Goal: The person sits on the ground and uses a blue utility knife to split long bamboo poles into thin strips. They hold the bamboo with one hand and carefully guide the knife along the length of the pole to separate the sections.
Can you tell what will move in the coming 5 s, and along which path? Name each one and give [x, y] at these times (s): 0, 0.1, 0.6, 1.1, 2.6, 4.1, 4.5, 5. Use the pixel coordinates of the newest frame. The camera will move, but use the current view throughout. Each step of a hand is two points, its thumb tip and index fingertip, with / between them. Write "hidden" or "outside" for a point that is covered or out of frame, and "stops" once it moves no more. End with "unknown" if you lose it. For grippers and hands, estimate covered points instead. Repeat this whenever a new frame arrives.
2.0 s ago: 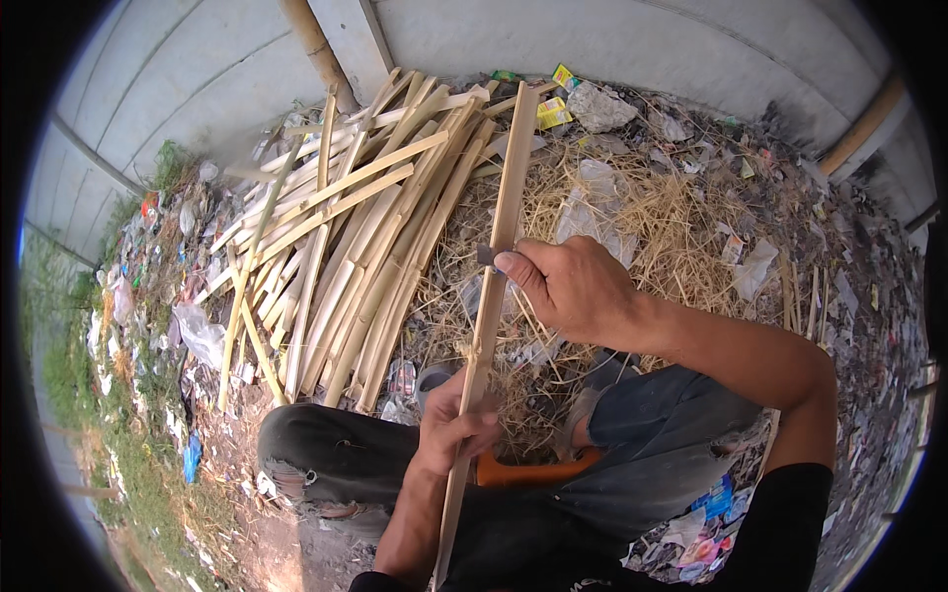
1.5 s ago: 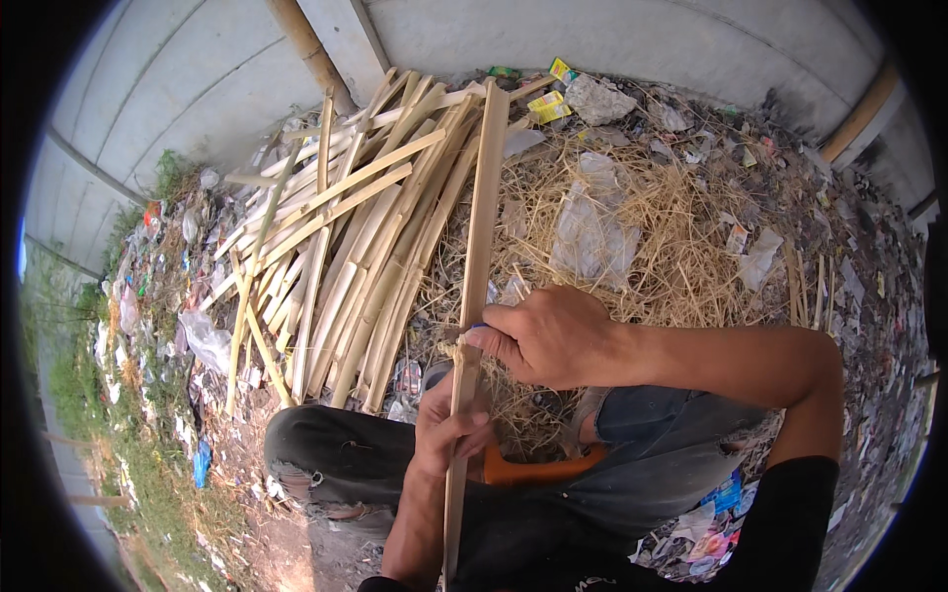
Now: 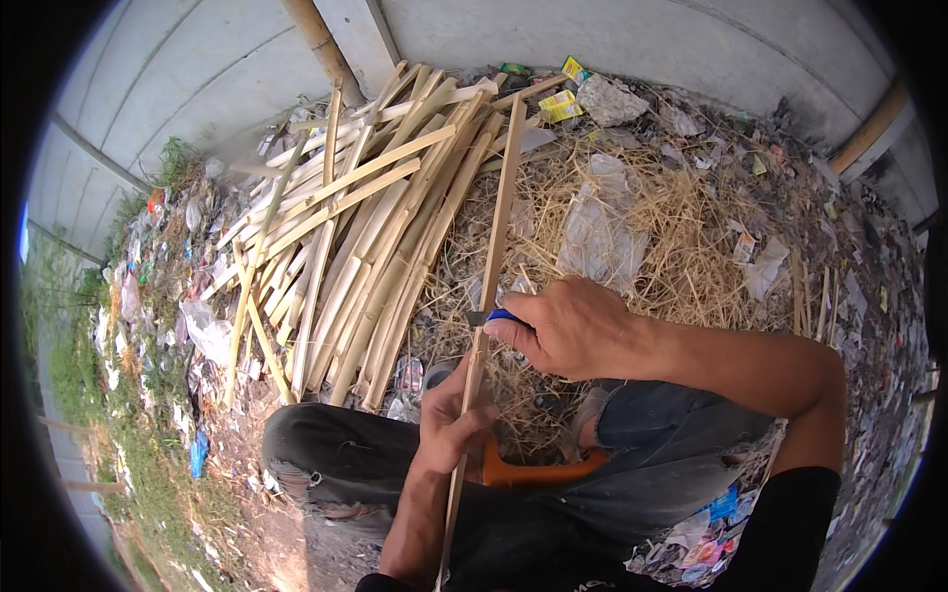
blue utility knife: [501, 315] [519, 233] [492, 329] [507, 341] [526, 337] [497, 345] [503, 352] [559, 391]
long split bamboo strip: [481, 333] [486, 331] [477, 330] [485, 331] [482, 340] [481, 342] [487, 344] [502, 342]
left hand: [493, 413]/[482, 346] [493, 415]/[486, 352] [486, 414]/[485, 345] [493, 418]/[487, 350] [498, 405]/[476, 337] [489, 405]/[485, 340] [495, 403]/[496, 359] [510, 420]/[496, 342]
right hand: [498, 310]/[524, 307] [504, 259]/[530, 269] [480, 342]/[510, 335] [474, 356]/[532, 367] [484, 326]/[536, 356] [485, 379]/[512, 347] [479, 366]/[516, 376] [511, 411]/[583, 386]

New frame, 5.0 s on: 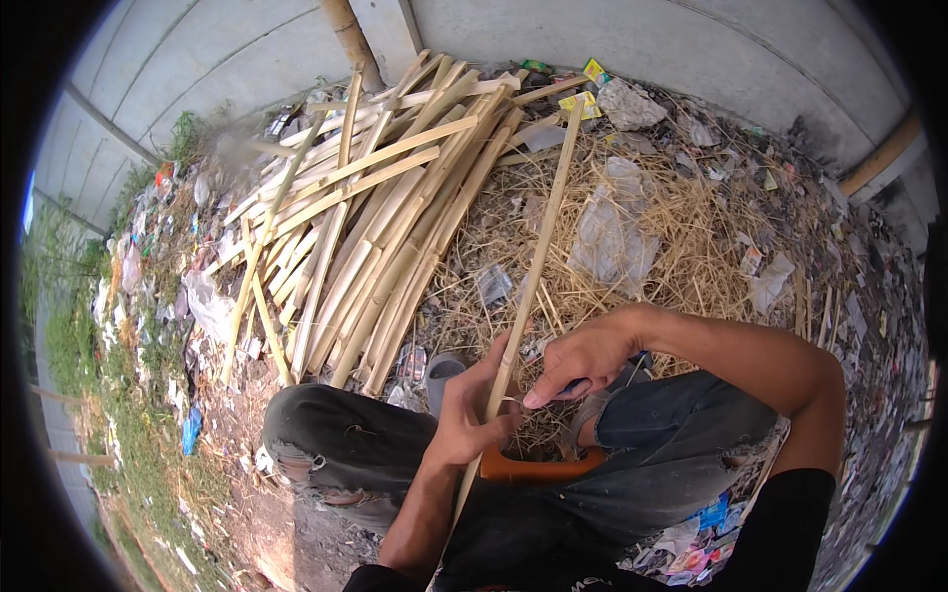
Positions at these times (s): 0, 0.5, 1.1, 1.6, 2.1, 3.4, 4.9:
blue utility knife: [572, 386] [605, 422] [600, 208] [512, 318] [501, 378] [527, 305] [638, 177]
long split bamboo strip: [517, 334] [446, 327] [482, 324] [485, 334] [485, 336] [500, 329] [536, 334]
left hand: [520, 412]/[510, 334] [452, 354]/[448, 322] [463, 358]/[490, 320] [470, 359]/[494, 336] [470, 358]/[496, 348] [479, 372]/[508, 354] [511, 395]/[525, 364]
right hand: [524, 403]/[595, 383] [598, 460]/[655, 415] [601, 217]/[609, 236] [510, 341]/[530, 321] [503, 375]/[531, 350] [520, 324]/[549, 295] [620, 185]/[635, 197]

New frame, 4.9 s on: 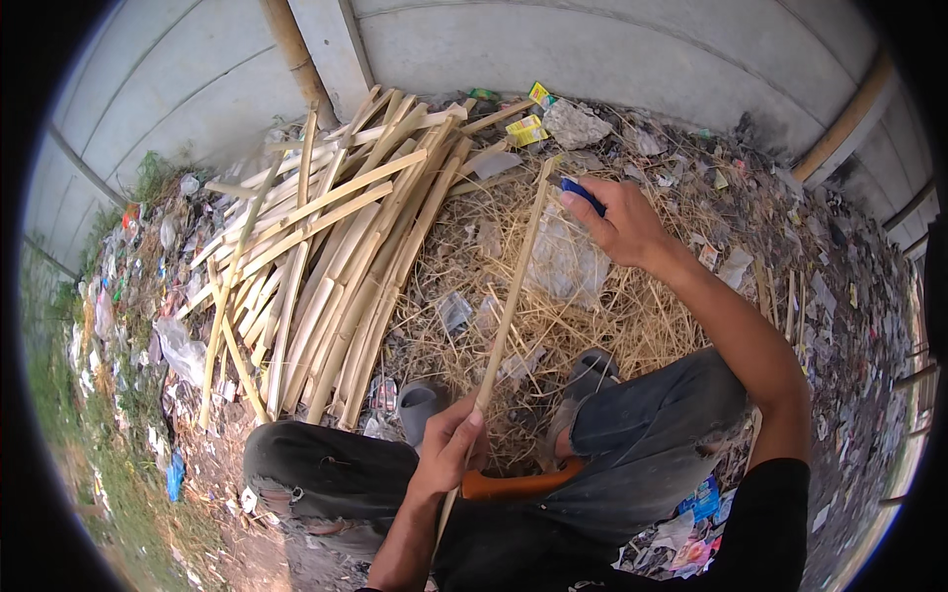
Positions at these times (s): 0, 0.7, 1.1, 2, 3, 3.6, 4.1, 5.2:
blue utility knife: [579, 194] [621, 147] [585, 191] [606, 171] [503, 285] [595, 149] [661, 165] [606, 191]
long split bamboo strip: [496, 352] [522, 364] [500, 355] [484, 361] [471, 337] [520, 340] [554, 339] [518, 332]
left hand: [478, 412]/[489, 382] [492, 421]/[516, 403] [476, 420]/[507, 395] [461, 395]/[492, 379] [486, 419]/[463, 365] [497, 449]/[484, 387] [510, 461]/[506, 396] [500, 453]/[494, 395]
right hand: [562, 204]/[579, 213] [611, 144]/[621, 175] [575, 201]/[587, 213] [588, 173]/[592, 199] [495, 291]/[522, 286] [584, 150]/[608, 180] [639, 135]/[644, 166] [587, 189]/[613, 208]

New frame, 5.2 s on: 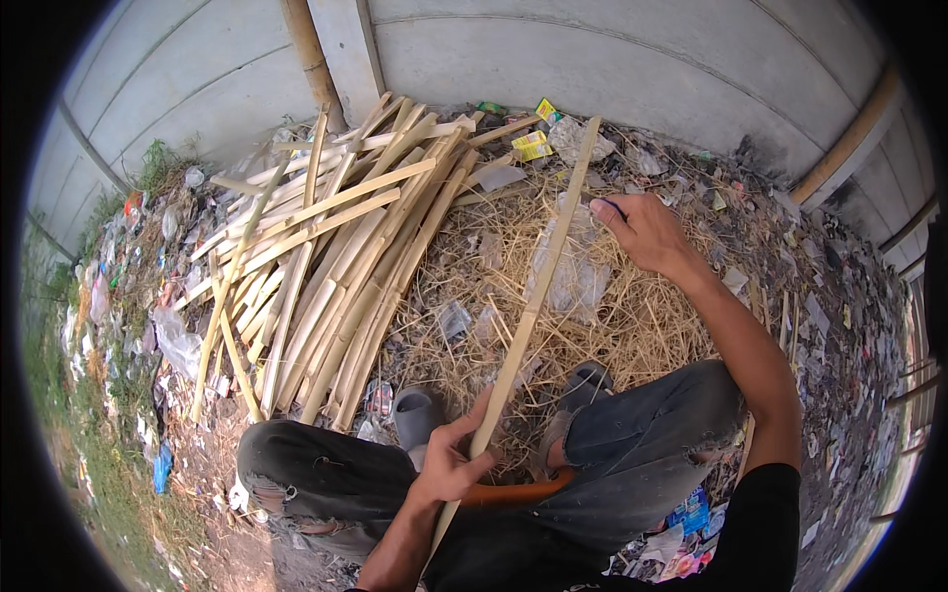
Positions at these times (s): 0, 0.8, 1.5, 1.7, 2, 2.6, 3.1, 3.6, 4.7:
blue utility knife: [610, 207] [565, 238] [534, 250] [542, 210] [516, 257] [507, 268] [502, 282] [509, 277] [470, 317]
long split bamboo strip: [520, 340] [510, 331] [491, 326] [489, 328] [479, 319] [482, 322] [471, 323] [459, 325] [450, 336]
left hand: [498, 457]/[494, 401] [489, 449]/[480, 389] [487, 442]/[470, 376] [487, 444]/[467, 376] [475, 438]/[463, 376] [482, 444]/[466, 375] [467, 440]/[454, 377] [466, 418]/[448, 363] [458, 420]/[454, 362]
right hand: [593, 205]/[616, 224] [557, 219]/[584, 239] [520, 251]/[548, 271] [518, 228]/[547, 254] [492, 260]/[525, 274] [490, 282]/[534, 306] [473, 295]/[512, 306] [492, 295]/[535, 308] [463, 338]/[497, 326]

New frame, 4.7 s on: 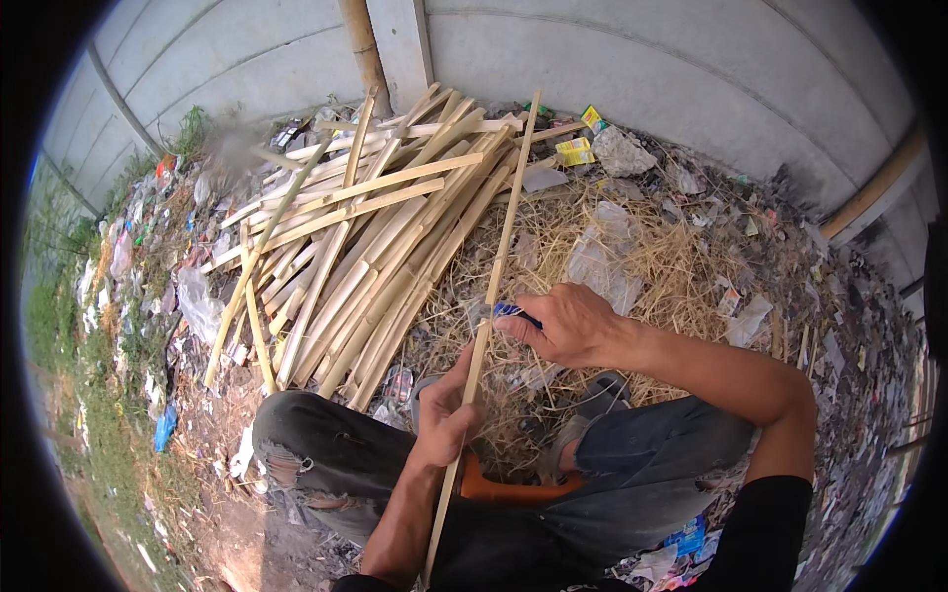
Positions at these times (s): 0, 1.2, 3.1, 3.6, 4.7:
blue utility knife: [508, 311] [507, 327] [538, 288] [586, 257] [559, 278]
long split bamboo strip: [484, 329] [487, 331] [72, 145] [454, 312] [505, 291]
left hand: [482, 412]/[484, 355] [475, 410]/[493, 379] unknown
right hand: [500, 331]/[532, 323] [495, 346]/[536, 338] [529, 300]/[526, 295] [546, 239]/[534, 263] [558, 295]/[570, 291]

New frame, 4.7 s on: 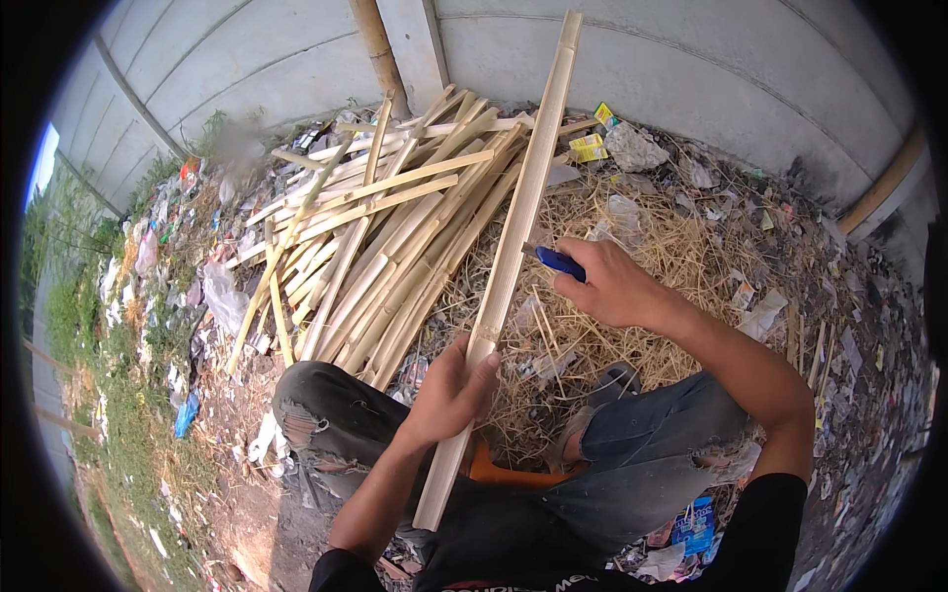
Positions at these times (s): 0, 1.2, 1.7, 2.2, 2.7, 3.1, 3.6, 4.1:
blue utility knife: [558, 262] [579, 144] [668, 181] [521, 271] [596, 161] [673, 163] [681, 175] [544, 261]
long split bamboo strip: [507, 274] [510, 293] [507, 303] [493, 270] [531, 304] [565, 330] [552, 336] [511, 287]
left hand: [497, 357]/[496, 357] [502, 388]/[495, 379] [476, 435]/[469, 408] [513, 329]/[497, 303] [518, 412]/[505, 369] [500, 465]/[500, 423] [491, 476]/[489, 439] [521, 367]/[508, 329]
right hand: [557, 278]/[571, 275] [591, 160]/[598, 162] [657, 197]/[673, 206] [540, 277]/[550, 276] [618, 181]/[620, 177] [690, 180]/[689, 181] [672, 186]/[682, 196] [566, 271]/[577, 265]

